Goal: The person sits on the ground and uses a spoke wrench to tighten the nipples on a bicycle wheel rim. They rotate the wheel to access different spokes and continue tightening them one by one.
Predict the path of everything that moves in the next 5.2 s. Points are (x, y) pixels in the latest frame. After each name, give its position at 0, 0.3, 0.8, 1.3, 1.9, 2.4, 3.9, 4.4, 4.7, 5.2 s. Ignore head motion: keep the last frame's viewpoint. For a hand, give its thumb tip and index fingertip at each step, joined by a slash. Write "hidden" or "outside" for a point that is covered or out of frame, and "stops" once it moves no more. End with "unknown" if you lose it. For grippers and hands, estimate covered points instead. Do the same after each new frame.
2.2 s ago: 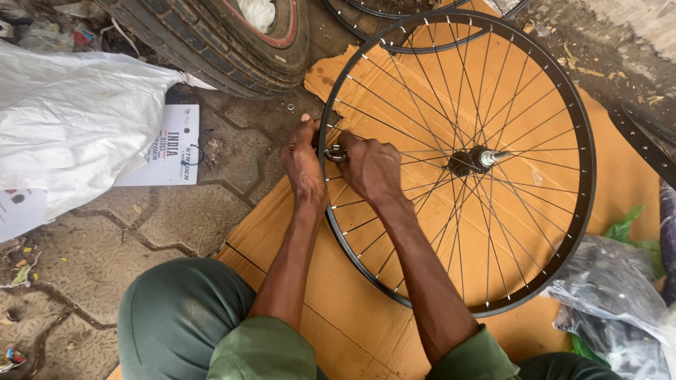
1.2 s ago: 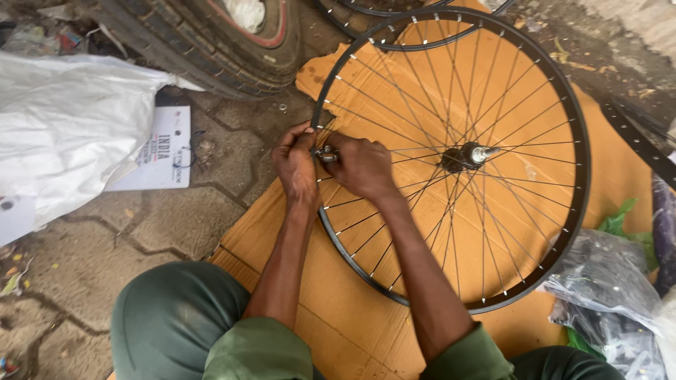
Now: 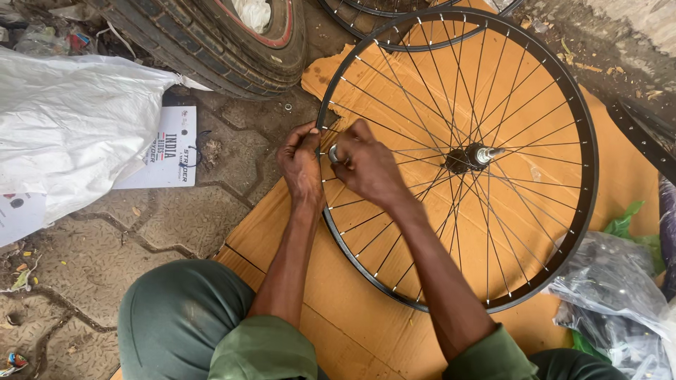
round silver spoke wrench: (336, 154) (331, 155) (339, 132) (359, 118) (338, 116) stops
left hand: (314, 134)/(319, 122) (314, 134)/(320, 124) (318, 124)/(321, 114) (319, 128)/(320, 109) (320, 128)/(322, 110) (320, 127)/(323, 111) (322, 128)/(325, 111) (318, 132)/(324, 112) (318, 126)/(324, 107) (312, 132)/(316, 142)
right hand: (336, 169)/(345, 159) (330, 141)/(346, 153) (338, 144)/(347, 140) (354, 127)/(361, 108) (333, 124)/(340, 112) (336, 128)/(354, 107) (330, 136)/(343, 115) (331, 123)/(339, 119) (337, 127)/(352, 110) (337, 112)/(336, 121)

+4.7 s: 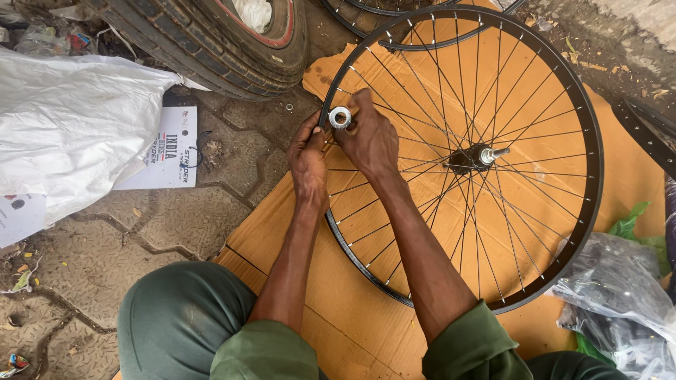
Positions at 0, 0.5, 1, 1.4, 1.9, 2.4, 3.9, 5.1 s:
round silver spoke wrench: (340, 117) (337, 116) (348, 119) (332, 141) (337, 141) (335, 139) (333, 140) (337, 134)
left hand: (320, 127)/(325, 107) (313, 132)/(317, 142) (313, 130)/(317, 142) (315, 128)/(317, 141) (315, 129)/(317, 142) (315, 129)/(316, 143) (316, 133)/(316, 144) (318, 127)/(323, 118)
right hand: (339, 127)/(353, 110) (338, 112)/(338, 121) (340, 120)/(354, 115) (335, 151)/(332, 128) (336, 144)/(353, 131) (337, 154)/(354, 134) (331, 157)/(340, 153) (336, 150)/(345, 136)

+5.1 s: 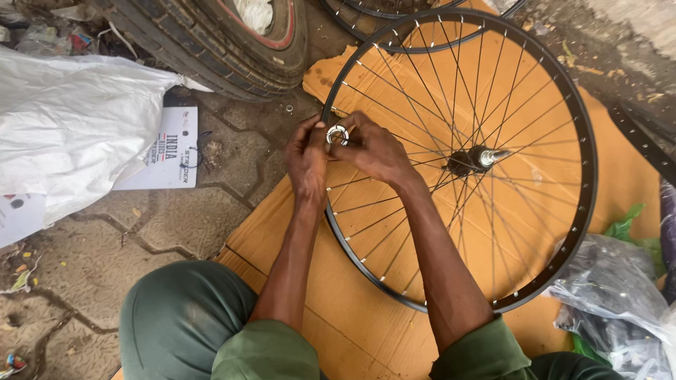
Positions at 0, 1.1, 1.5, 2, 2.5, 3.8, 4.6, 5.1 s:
round silver spoke wrench: (337, 135) (336, 138) (332, 134) (351, 160) (333, 158) (330, 159) (330, 156) (335, 154)
left hand: (318, 128)/(323, 119) (318, 127)/(325, 138) (317, 129)/(324, 135) (316, 126)/(323, 133) (318, 125)/(323, 130) stops
right hand: (336, 152)/(345, 138) (335, 143)/(340, 132) (328, 145)/(342, 147) (347, 173)/(344, 149) (330, 181)/(342, 157) (331, 166)/(337, 152) (337, 168)/(342, 162) (331, 168)/(340, 159)

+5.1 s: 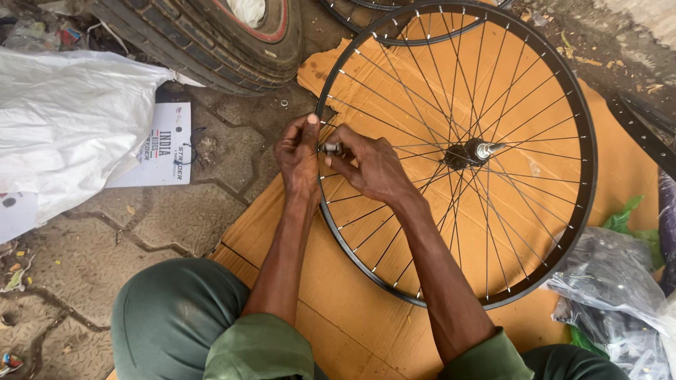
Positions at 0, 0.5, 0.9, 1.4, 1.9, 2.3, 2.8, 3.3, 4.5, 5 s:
round silver spoke wrench: (331, 149) (337, 122) (339, 126) (332, 123) (333, 127) (332, 127) (332, 124) (329, 127) (331, 146) (328, 150)
left hand: (312, 117)/(320, 121) (309, 119)/(316, 113) (314, 120)/(319, 118) (311, 122)/(320, 116) (311, 124)/(319, 117) (311, 123)/(318, 117) (311, 124)/(316, 118) (309, 123)/(315, 116) (304, 121)/(302, 148) (308, 123)/(302, 151)
right hand: (327, 163)/(336, 154) (338, 134)/(341, 125) (337, 136)/(334, 114) (328, 138)/(340, 110) (335, 136)/(343, 125) (333, 134)/(341, 125) (331, 138)/(340, 124) (332, 136)/(336, 124) (332, 157)/(336, 135) (336, 150)/(348, 145)

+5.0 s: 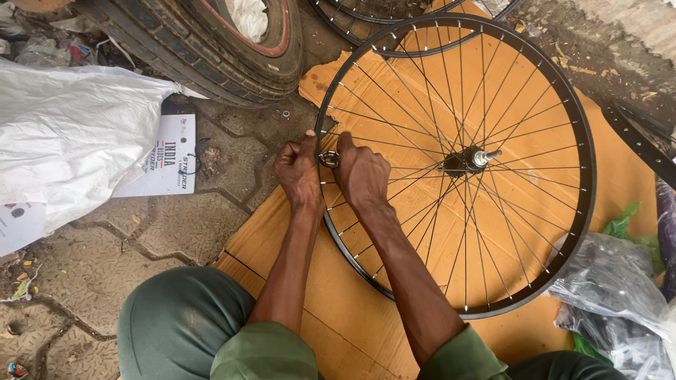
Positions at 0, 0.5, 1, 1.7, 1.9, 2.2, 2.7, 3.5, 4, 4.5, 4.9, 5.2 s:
round silver spoke wrench: (330, 159) (329, 158) (331, 160) (327, 160) (330, 160) (327, 157) (331, 158) (330, 149) (350, 130) (340, 125) stops
left hand: (310, 133)/(304, 161) (309, 131)/(307, 159) (309, 132)/(305, 162) (307, 132)/(303, 162) (308, 131)/(304, 161) (307, 130)/(303, 161) (309, 130)/(306, 162) (313, 124)/(309, 150) (321, 127)/(326, 128) (321, 130)/(328, 116) stops
right hand: (338, 159)/(350, 154) (334, 157)/(343, 150) (334, 165)/(348, 148) (339, 156)/(343, 143) (327, 175)/(335, 158) (323, 162)/(336, 159) (323, 171)/(332, 164) (337, 159)/(340, 150) (348, 141)/(353, 136) (337, 135)/(346, 129) (336, 141)/(341, 129) (339, 137)/(349, 124)

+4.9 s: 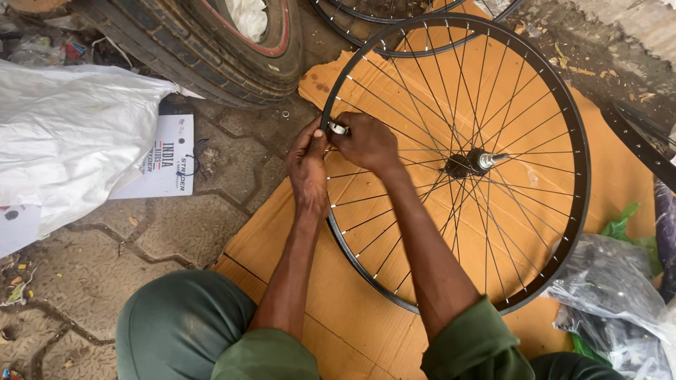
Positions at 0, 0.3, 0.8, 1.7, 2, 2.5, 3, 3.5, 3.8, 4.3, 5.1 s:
round silver spoke wrench: (338, 128) (339, 127) (333, 129) (333, 150) (346, 153) (334, 174) (343, 132) (359, 122) (335, 152) (339, 153) (351, 116)
left hand: (321, 131)/(325, 116) (320, 130)/(326, 116) (319, 133)/(325, 119) (316, 128)/(315, 157) (318, 126)/(315, 154) (315, 128)/(310, 155) (325, 126)/(330, 124) (320, 126)/(328, 126) (319, 125)/(310, 160) (321, 125)/(311, 159) (320, 131)/(323, 123)
right hand: (334, 141)/(340, 130) (338, 138)/(348, 125) (330, 143)/(342, 140) (336, 162)/(343, 157) (344, 166)/(349, 136) (329, 180)/(339, 173) (333, 147)/(346, 138) (352, 126)/(366, 122) (338, 145)/(343, 156) (346, 156)/(354, 140) (344, 118)/(352, 115)

